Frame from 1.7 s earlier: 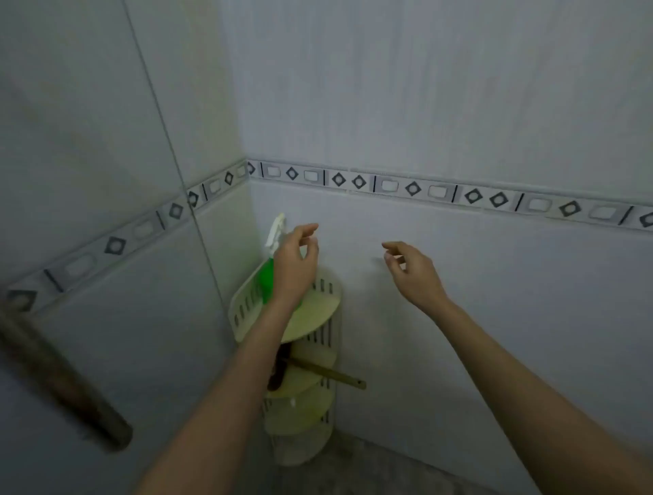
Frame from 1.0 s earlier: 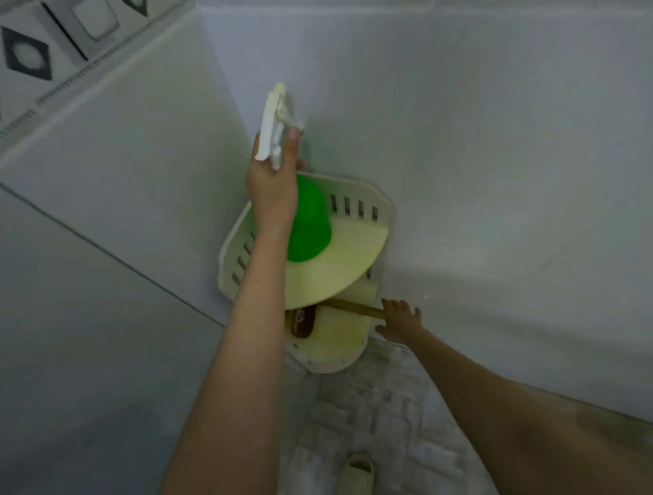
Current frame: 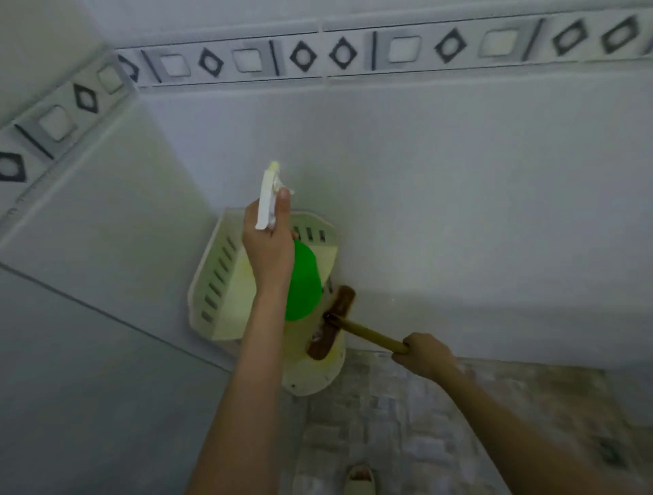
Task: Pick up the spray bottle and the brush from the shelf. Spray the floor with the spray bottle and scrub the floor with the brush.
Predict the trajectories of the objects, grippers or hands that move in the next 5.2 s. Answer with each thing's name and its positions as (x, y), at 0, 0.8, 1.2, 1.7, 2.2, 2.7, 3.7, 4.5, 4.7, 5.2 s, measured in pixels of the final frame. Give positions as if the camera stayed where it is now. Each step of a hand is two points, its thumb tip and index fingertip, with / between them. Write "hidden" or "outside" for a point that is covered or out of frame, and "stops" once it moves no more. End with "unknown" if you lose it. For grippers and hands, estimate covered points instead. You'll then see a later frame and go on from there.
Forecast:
green spray bottle: (300, 267) outside outside outside outside outside outside outside outside outside
wooden-handled scrub brush: (349, 326) outside outside outside outside outside outside outside outside outside
left hand: (282, 193)/(285, 202) outside outside outside outside outside outside outside outside outside
right hand: (392, 353)/(405, 357) outside outside outside outside outside outside outside outside outside

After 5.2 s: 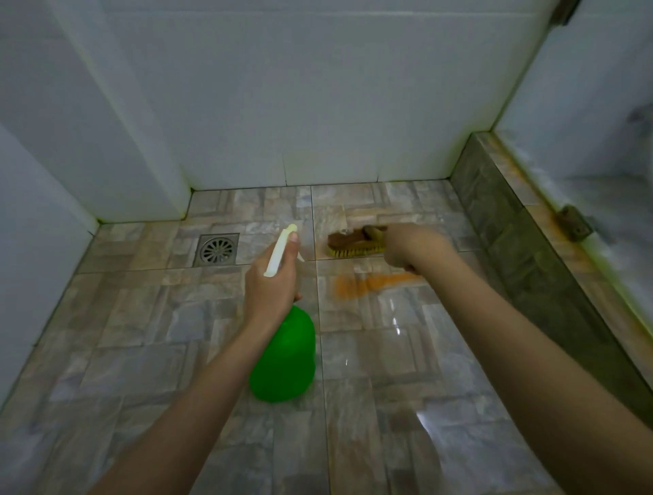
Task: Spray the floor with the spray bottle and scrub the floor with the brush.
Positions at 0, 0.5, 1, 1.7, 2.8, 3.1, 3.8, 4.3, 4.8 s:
green spray bottle: (287, 335) (283, 320) (277, 310) (294, 311) (307, 324) (311, 337) (298, 358) (277, 369) (262, 371)
wooden-handled scrub brush: (369, 238) (354, 197) (345, 193) (385, 186) (434, 196) (445, 217) (431, 250) (399, 242) (366, 282)
left hand: (289, 234)/(297, 242) (279, 228)/(292, 242) (266, 220)/(280, 224) (287, 218)/(303, 228) (301, 231)/(317, 239) (309, 238)/(323, 246) (299, 255)/(316, 263) (276, 265)/(292, 275) (258, 266)/(276, 274)
right hand: (399, 243)/(388, 231) (378, 222)/(353, 190) (371, 202)/(366, 208) (409, 205)/(402, 197) (459, 214)/(463, 214) (467, 242)/(449, 220) (466, 280)/(427, 249) (428, 269)/(394, 230) (395, 299)/(379, 276)

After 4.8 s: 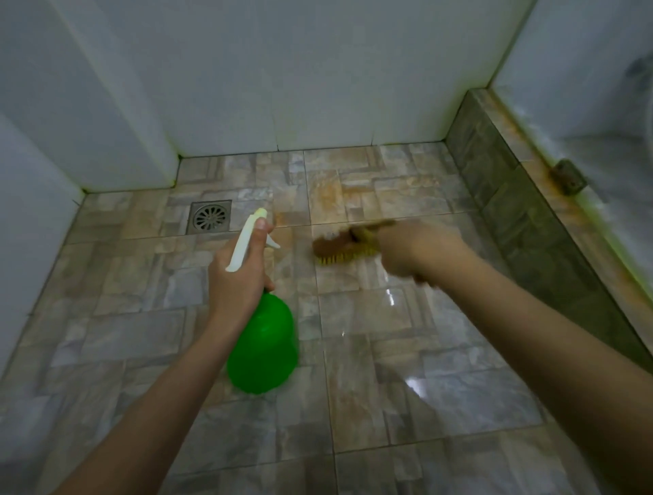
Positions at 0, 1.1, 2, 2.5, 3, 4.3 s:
green spray bottle: (263, 325) (243, 320) (207, 330) (179, 343) (147, 339) (99, 329)
wooden-handled scrub brush: (363, 239) (346, 167) (300, 205) (258, 189) (243, 165) (189, 176)
left hand: (254, 221)/(272, 231) (232, 215)/(252, 239) (188, 225)/(212, 238) (153, 230)/(177, 252) (112, 223)/(149, 238) (50, 218)/(85, 229)
right hand: (393, 253)/(376, 233) (365, 190)/(350, 161) (320, 222)/(305, 192) (287, 205)/(256, 179) (254, 190)/(249, 162) (202, 211)/(203, 199)

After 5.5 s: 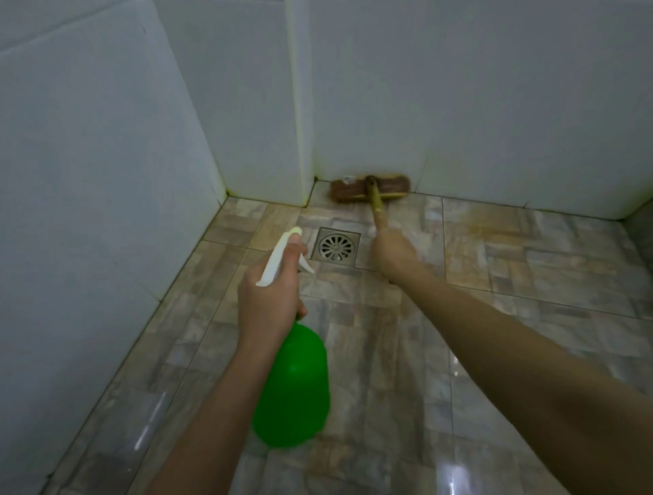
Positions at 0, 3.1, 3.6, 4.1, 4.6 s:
green spray bottle: (295, 359) hidden hidden (557, 357) (583, 435)
wooden-handled scrub brush: (374, 197) hidden hidden (632, 257) (632, 345)

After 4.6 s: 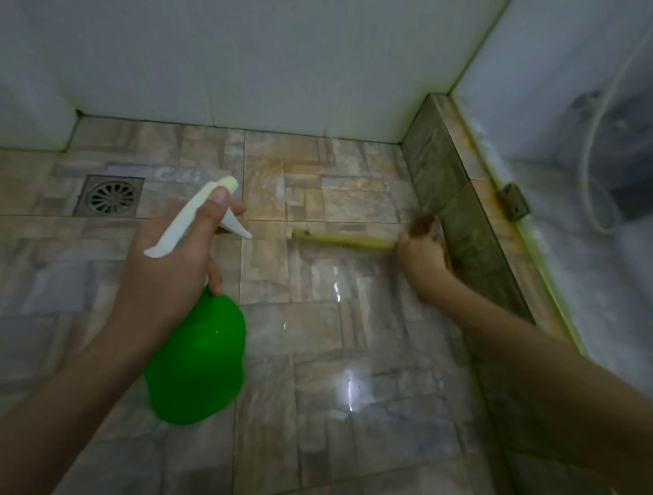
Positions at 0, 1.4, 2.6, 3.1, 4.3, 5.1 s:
green spray bottle: (200, 332) (252, 462) (174, 492) outside (182, 454) (159, 376)
wooden-handled scrub brush: (390, 245) (434, 415) (417, 343) (435, 354) (423, 285) (379, 186)
left hand: (224, 182)/(253, 192) (335, 294)/(356, 304) (264, 296)/(292, 312) (331, 371)/(317, 402) (280, 286)/(294, 299) (203, 224)/(233, 254)
right hand: (412, 245)/(409, 237) (470, 429)/(460, 416) (422, 360)/(444, 344) (429, 401)/(443, 367) (458, 311)/(417, 264) (405, 208)/(398, 206)

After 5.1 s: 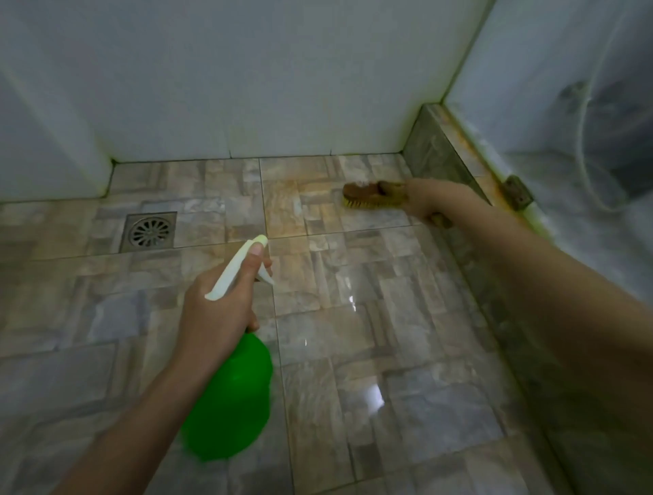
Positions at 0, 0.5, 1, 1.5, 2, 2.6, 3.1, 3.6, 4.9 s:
green spray bottle: (233, 374) (201, 365) (168, 375) (160, 370) (162, 410) (184, 438) outside outside outside
wooden-handled scrub brush: (390, 193) (340, 187) (315, 157) (295, 188) (325, 226) (318, 204) (353, 278) (407, 373) (335, 483)
left hand: (255, 241)/(278, 265) (204, 242)/(233, 257) (168, 244)/(207, 267) (160, 239)/(198, 252) (171, 268)/(210, 294) (204, 283)/(236, 304) (247, 330)/(270, 344) (261, 339)/(277, 360) (134, 466)/(173, 465)
right hand: (417, 210)/(410, 209) (364, 203)/(355, 195) (330, 183)/(314, 145) (315, 210)/(298, 182) (350, 269)/(321, 214) (347, 230)/(307, 197) (391, 300)/(341, 263) (458, 410)/(408, 363) outside/(337, 468)

